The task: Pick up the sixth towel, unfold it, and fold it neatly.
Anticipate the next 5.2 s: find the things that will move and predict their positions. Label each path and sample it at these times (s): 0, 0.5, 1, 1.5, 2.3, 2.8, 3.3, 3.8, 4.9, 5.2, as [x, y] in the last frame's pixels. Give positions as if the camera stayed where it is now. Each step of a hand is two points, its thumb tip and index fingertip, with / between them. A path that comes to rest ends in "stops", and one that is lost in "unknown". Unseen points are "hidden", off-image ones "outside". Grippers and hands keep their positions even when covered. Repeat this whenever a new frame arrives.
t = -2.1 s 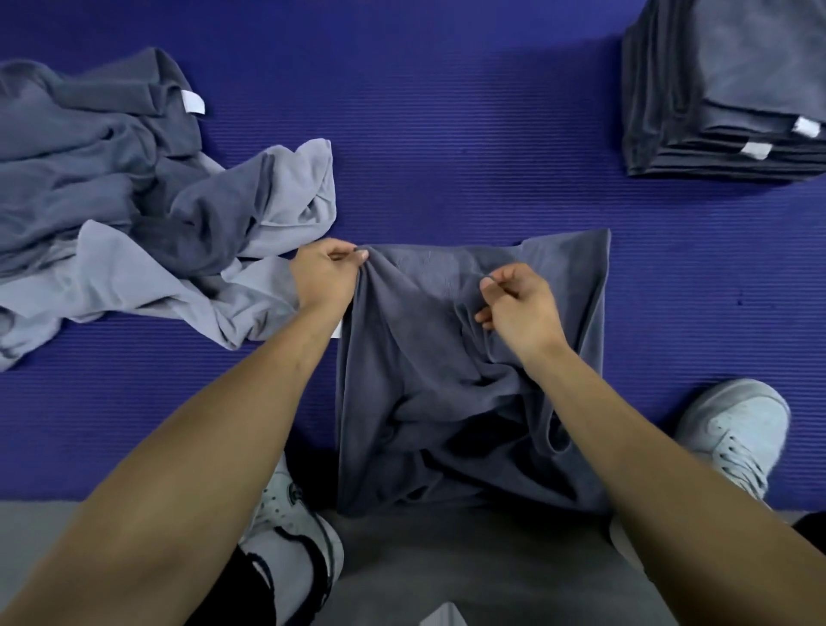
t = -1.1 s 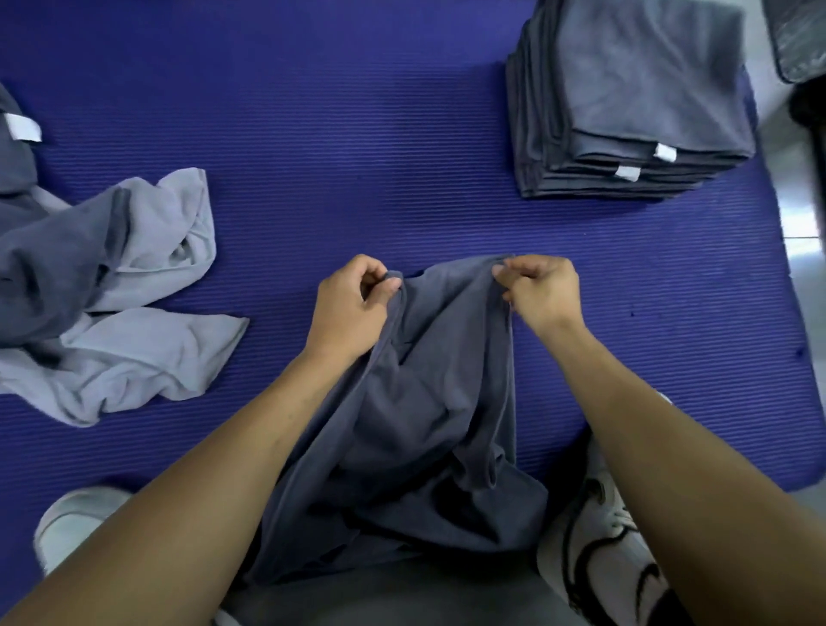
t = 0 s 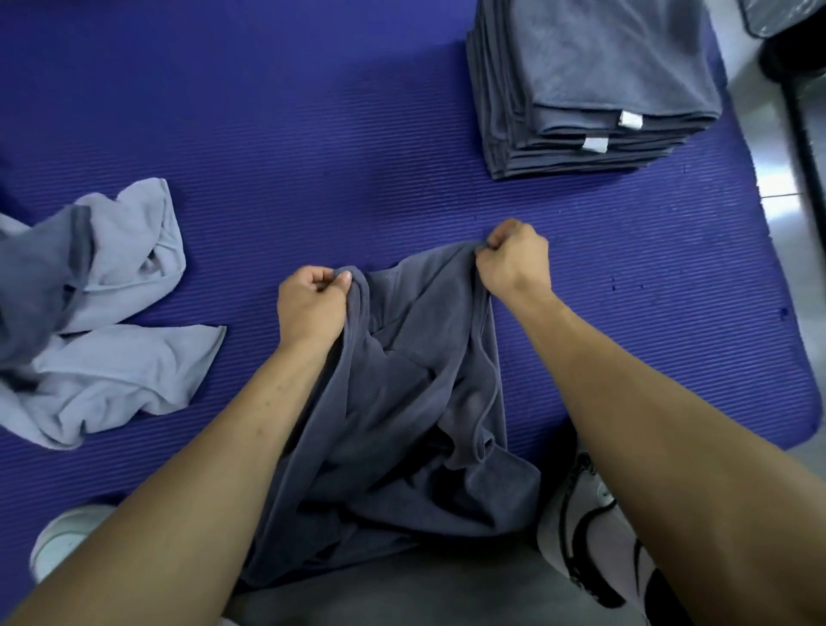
dark gray towel: [400, 413] [364, 545] hidden outside [305, 566] [323, 501] [336, 605] [325, 573] [390, 402] [399, 386]
left hand: [343, 271]/[342, 275] [87, 307]/[148, 315] unknown
right hand: [488, 250]/[488, 250] [627, 217]/[588, 246] unknown

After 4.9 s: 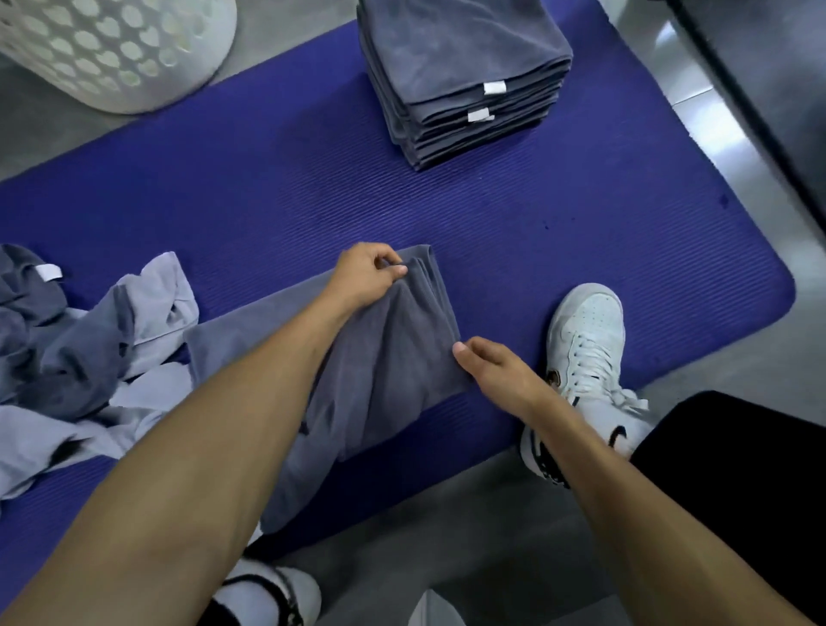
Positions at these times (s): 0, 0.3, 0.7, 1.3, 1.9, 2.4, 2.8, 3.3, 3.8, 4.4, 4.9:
dark gray towel: [359, 368] [373, 357] [373, 353] [348, 366] [120, 396] [158, 477] [207, 503] outside [146, 281] [328, 476] [352, 429]
left hand: [405, 267]/[402, 269] [410, 248]/[409, 252] [416, 249]/[416, 246] [371, 234]/[368, 235] outside outside outside outside outside [188, 492]/[193, 486] [250, 411]/[250, 418]
right hand: [452, 344]/[464, 373] [463, 359]/[463, 376] [467, 374]/[470, 392] [480, 369]/[487, 383] unknown

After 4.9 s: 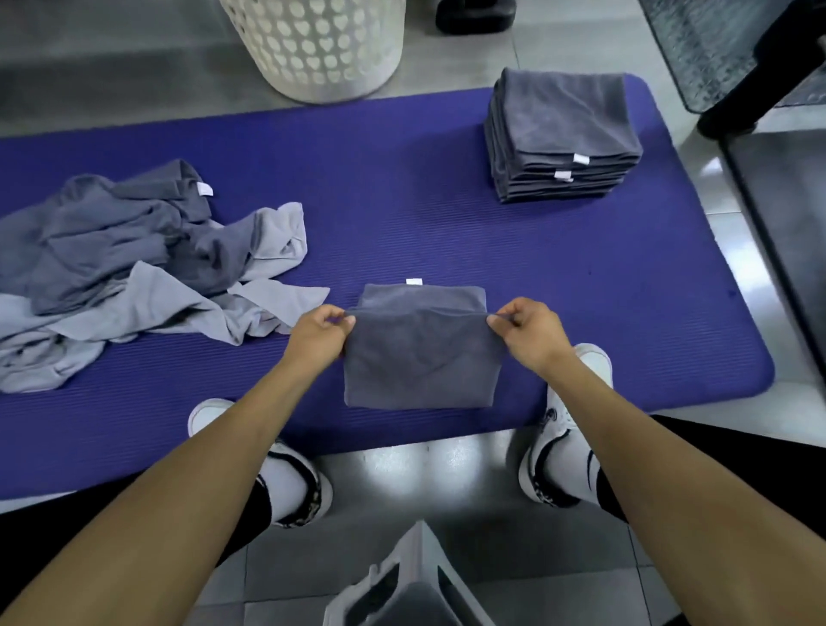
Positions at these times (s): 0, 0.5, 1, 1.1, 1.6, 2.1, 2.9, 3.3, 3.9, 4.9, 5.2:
dark gray towel: [421, 351] [423, 363] [424, 366] [424, 367] [423, 355] [430, 335] [449, 300] [477, 294] [527, 237] [545, 162] [531, 163]
left hand: [352, 316]/[351, 321] [365, 289]/[364, 294] [404, 332]/[394, 298] [402, 331]/[391, 298] [381, 325]/[354, 331] [412, 307]/[401, 307] [430, 255]/[419, 283] [483, 267]/[450, 260] [571, 156]/[544, 124] [529, 72]/[529, 81] [530, 97]/[509, 96]
right hand: [490, 316]/[499, 324] [480, 285]/[483, 289] [433, 335]/[438, 307] [434, 335]/[438, 305] [434, 328]/[440, 306] [465, 322]/[461, 316] [498, 291]/[485, 260] [518, 242]/[515, 234] [622, 185]/[634, 184] [682, 28]/[669, 61] [610, 113]/[620, 115]

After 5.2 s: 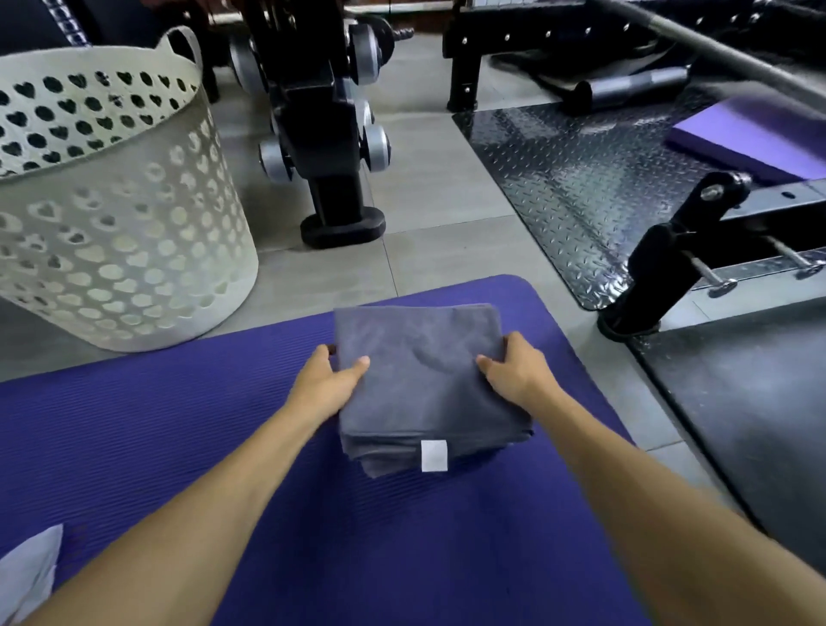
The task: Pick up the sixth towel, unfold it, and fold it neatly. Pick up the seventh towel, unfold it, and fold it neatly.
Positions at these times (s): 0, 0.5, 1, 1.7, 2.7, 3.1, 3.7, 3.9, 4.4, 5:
dark gray towel: [426, 372] [427, 368] [421, 366] [446, 334] stops
left hand: [369, 356]/[348, 351] [372, 353]/[344, 308] [382, 359]/[353, 324] outside outside unknown
right hand: [481, 358]/[497, 352] [483, 353]/[505, 314] [428, 360]/[444, 332] outside outside unknown

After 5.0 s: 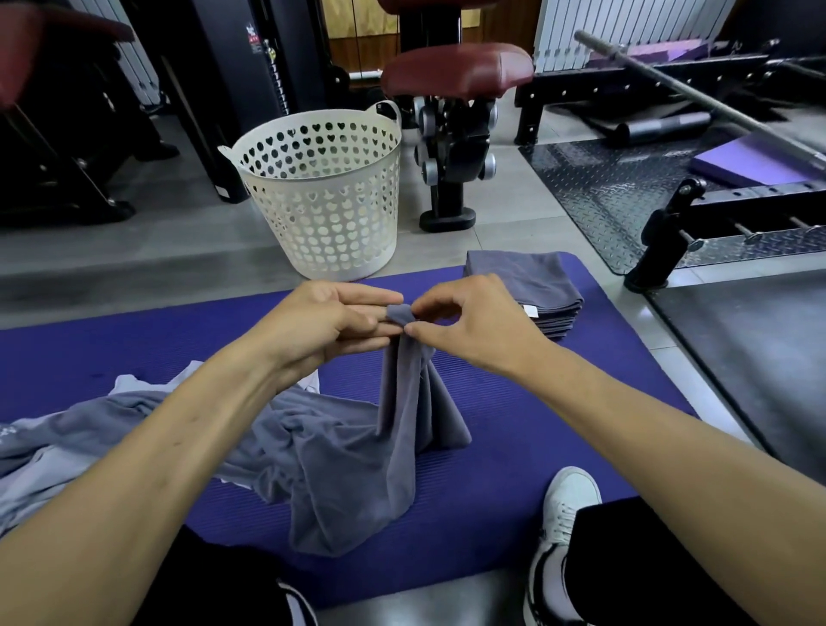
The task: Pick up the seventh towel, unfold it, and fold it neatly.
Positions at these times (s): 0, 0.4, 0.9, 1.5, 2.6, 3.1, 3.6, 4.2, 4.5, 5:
dark gray towel: [374, 445] [376, 449] [396, 424] [385, 439] [389, 424] [387, 432] [399, 421] [390, 423] [392, 426] [374, 392]
left hand: [373, 330]/[400, 304] [391, 338]/[407, 314] [395, 310]/[398, 316] [420, 306]/[424, 309] [416, 289]/[439, 293] [421, 307]/[423, 311] [412, 344]/[400, 349] [349, 298]/[352, 299] [358, 292]/[346, 316] [299, 212]/[304, 213]
right hand: [409, 325]/[410, 313] [416, 327]/[415, 330] [484, 286]/[471, 281] [437, 306]/[426, 302] [437, 292]/[432, 272] [433, 308]/[453, 320] [487, 273]/[479, 285] [489, 273]/[484, 263] [496, 275]/[491, 278] [531, 190]/[526, 193]

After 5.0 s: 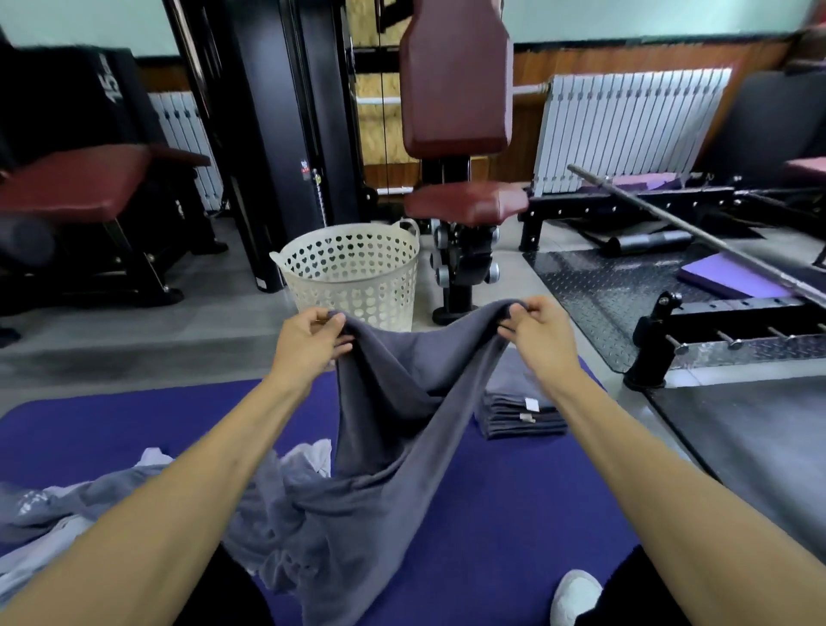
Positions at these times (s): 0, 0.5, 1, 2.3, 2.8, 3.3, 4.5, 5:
dark gray towel: [387, 465] [342, 199] [396, 141] [369, 187] [400, 428] [413, 577] [418, 561] [417, 549]
left hand: [339, 317]/[343, 319] outside outside outside [256, 86]/[265, 98] [347, 468]/[349, 472] [337, 499]/[331, 501] [356, 487]/[356, 487]
right hand: [514, 308]/[510, 310] outside outside outside [513, 58]/[517, 66] [453, 454]/[463, 462] [412, 500]/[413, 504] [426, 488]/[429, 491]

